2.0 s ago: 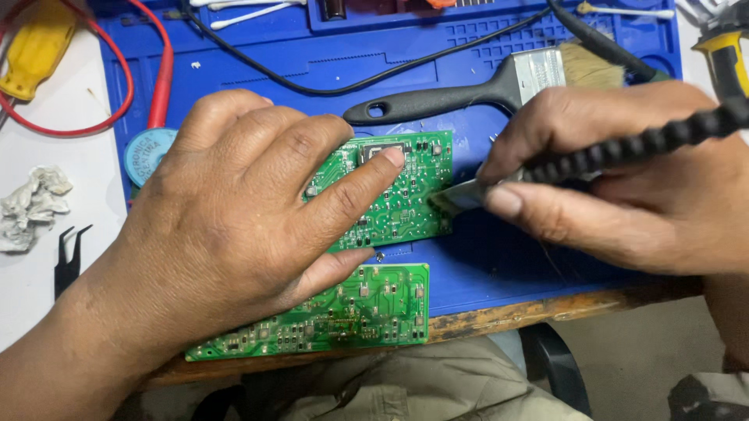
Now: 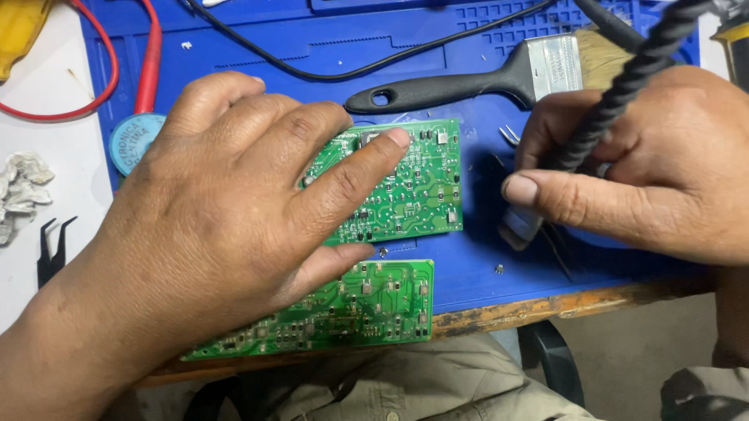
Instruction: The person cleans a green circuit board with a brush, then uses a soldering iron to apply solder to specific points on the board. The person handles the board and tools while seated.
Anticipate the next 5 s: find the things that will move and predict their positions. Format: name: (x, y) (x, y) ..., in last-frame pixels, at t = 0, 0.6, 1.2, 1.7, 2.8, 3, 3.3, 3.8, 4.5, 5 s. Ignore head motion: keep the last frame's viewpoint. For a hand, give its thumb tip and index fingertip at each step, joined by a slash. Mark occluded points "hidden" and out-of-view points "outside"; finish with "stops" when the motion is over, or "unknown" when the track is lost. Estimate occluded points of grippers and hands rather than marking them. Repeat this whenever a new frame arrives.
thin brush with ribbed black handle: (603, 117) (522, 100) (468, 93) (466, 100) stops
green circuit board with digit display: (386, 189) (337, 204) stops
crumpled white tissue: hidden hidden hidden (708, 182) (708, 182) (708, 182) (708, 182) (708, 182) (659, 195) (541, 208)
left hand: (364, 250)/(393, 138) (375, 266)/(361, 110) (127, 86)/outside unknown
right hand: (512, 189)/(538, 210) (505, 191)/(587, 177) (498, 166)/(589, 149) (565, 90)/(613, 103) unknown

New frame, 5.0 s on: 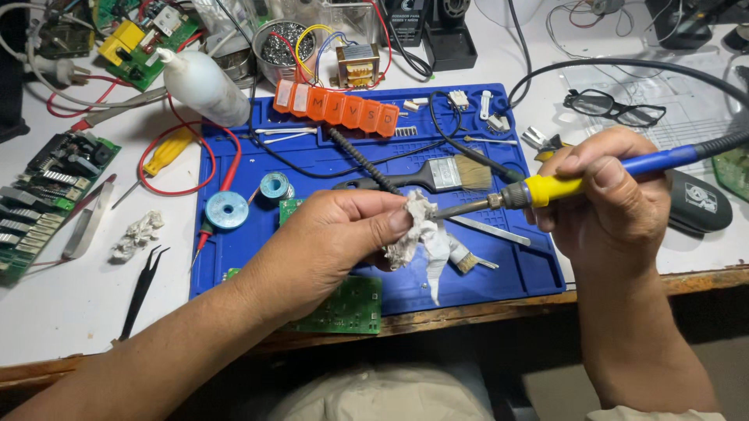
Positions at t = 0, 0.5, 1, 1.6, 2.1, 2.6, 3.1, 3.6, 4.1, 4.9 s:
green circuit board with digit display: (293, 210) (293, 210) (293, 210) (349, 226) stops
yellow and blue soldering iron: (555, 188) (561, 196) (426, 169) (389, 131) (382, 121) (362, 114) (363, 114) (374, 118) stops
crumpled white tissue: (417, 232) (375, 243) (224, 178) (212, 180) stops
left hand: (410, 221)/(422, 226) (376, 234)/(369, 231) (243, 198)/(235, 157) (363, 298)/(357, 206) (365, 293)/(362, 211) stops
right hand: (597, 168)/(569, 172) (630, 169)/(599, 180) (534, 152)/(531, 146) (512, 140)/(508, 140) (510, 144)/(505, 146) (494, 143)/(493, 144) (495, 146)/(494, 146) (506, 147)/(501, 149) stops

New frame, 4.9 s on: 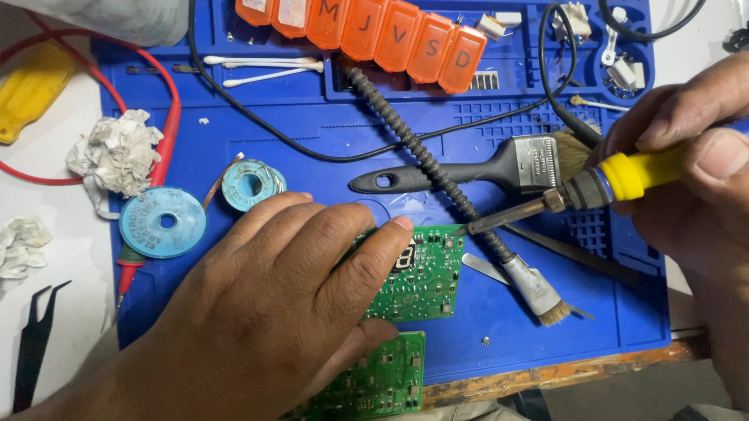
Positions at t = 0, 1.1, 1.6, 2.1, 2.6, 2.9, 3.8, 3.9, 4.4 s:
green circuit board with digit display: (398, 282) (398, 281) (398, 282) (397, 281) (390, 265) stops
yellow and blue soldering iron: (634, 174) (627, 177) (630, 177) (628, 178) (639, 196) (621, 204) (617, 210) stops
left hand: (393, 334)/(402, 230) (394, 335)/(400, 230) (394, 334)/(398, 229) (394, 336)/(399, 229) (402, 320)/(382, 200) stops
right hand: (703, 149)/(661, 136) (692, 158)/(652, 140) (699, 155)/(656, 139) (705, 158)/(655, 139) (714, 187)/(667, 170) (675, 195)/(650, 178) (665, 206)/(645, 190) (666, 209)/(645, 191) (680, 217)/(650, 194)

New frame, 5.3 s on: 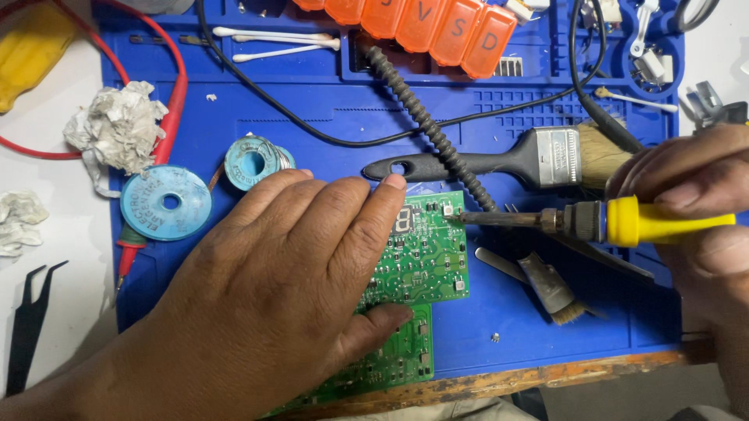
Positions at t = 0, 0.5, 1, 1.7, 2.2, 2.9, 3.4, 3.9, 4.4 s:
yellow and blue soldering iron: (637, 222) (637, 227) (638, 236) (665, 232) (641, 235) (630, 241) (627, 240) (630, 238) (636, 240)
left hand: (407, 318)/(397, 184) (409, 314)/(398, 184) (409, 313)/(398, 184) (410, 312)/(397, 183) (407, 314)/(395, 188) (406, 317)/(398, 198) stops
right hand: (703, 230)/(663, 201) (705, 236)/(675, 210) (724, 262)/(673, 219) (707, 225)/(685, 214) (694, 228)/(665, 209) (691, 233)/(653, 212) (684, 232)/(654, 208) (684, 224)/(648, 213) (690, 232)/(652, 213)

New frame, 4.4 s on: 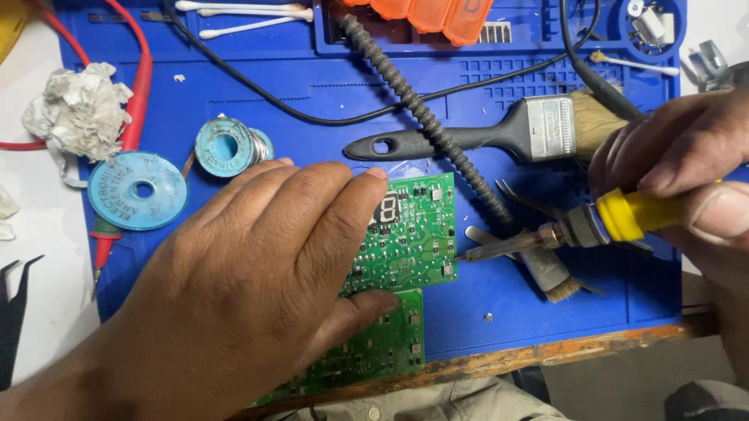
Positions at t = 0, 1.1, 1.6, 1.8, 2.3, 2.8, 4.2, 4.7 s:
green circuit board with digit display: (384, 239) (383, 239) (382, 236) (382, 237) (382, 237) (383, 237) (375, 215) (375, 214)
yellow and blue soldering iron: (632, 213) (623, 217) (622, 217) (622, 217) (619, 217) (626, 216) (637, 236) (636, 236)
left hand: (394, 301)/(373, 181) (391, 302)/(373, 179) (391, 301)/(372, 179) (391, 301)/(372, 178) (395, 299)/(371, 177) (393, 300)/(374, 176) (379, 273)/(350, 152) (378, 270)/(349, 152)
right hand: (689, 201)/(649, 183) (680, 207)/(645, 189) (675, 200)/(655, 184) (680, 202)/(652, 186) (676, 203)/(646, 185) (683, 207)/(648, 191) (689, 236)/(672, 219) (680, 231)/(672, 220)

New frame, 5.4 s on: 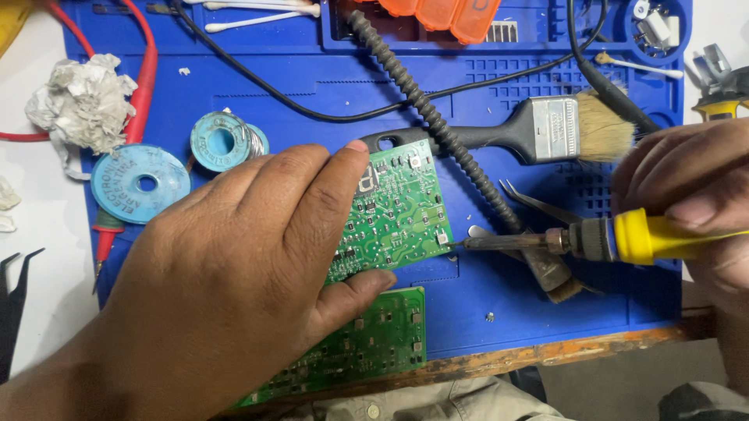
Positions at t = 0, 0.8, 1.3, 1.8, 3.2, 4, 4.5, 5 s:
yellow and blue soldering iron: (646, 237) (647, 240) (646, 251) (653, 253) (664, 289) (649, 284) stops
right hand: (698, 238)/(676, 223) (692, 239)/(677, 226) (693, 248)/(670, 241) (709, 258)/(677, 235) (708, 272)/(661, 269) (693, 273)/(657, 262) (680, 298)/(674, 288) (695, 279)/(659, 272)

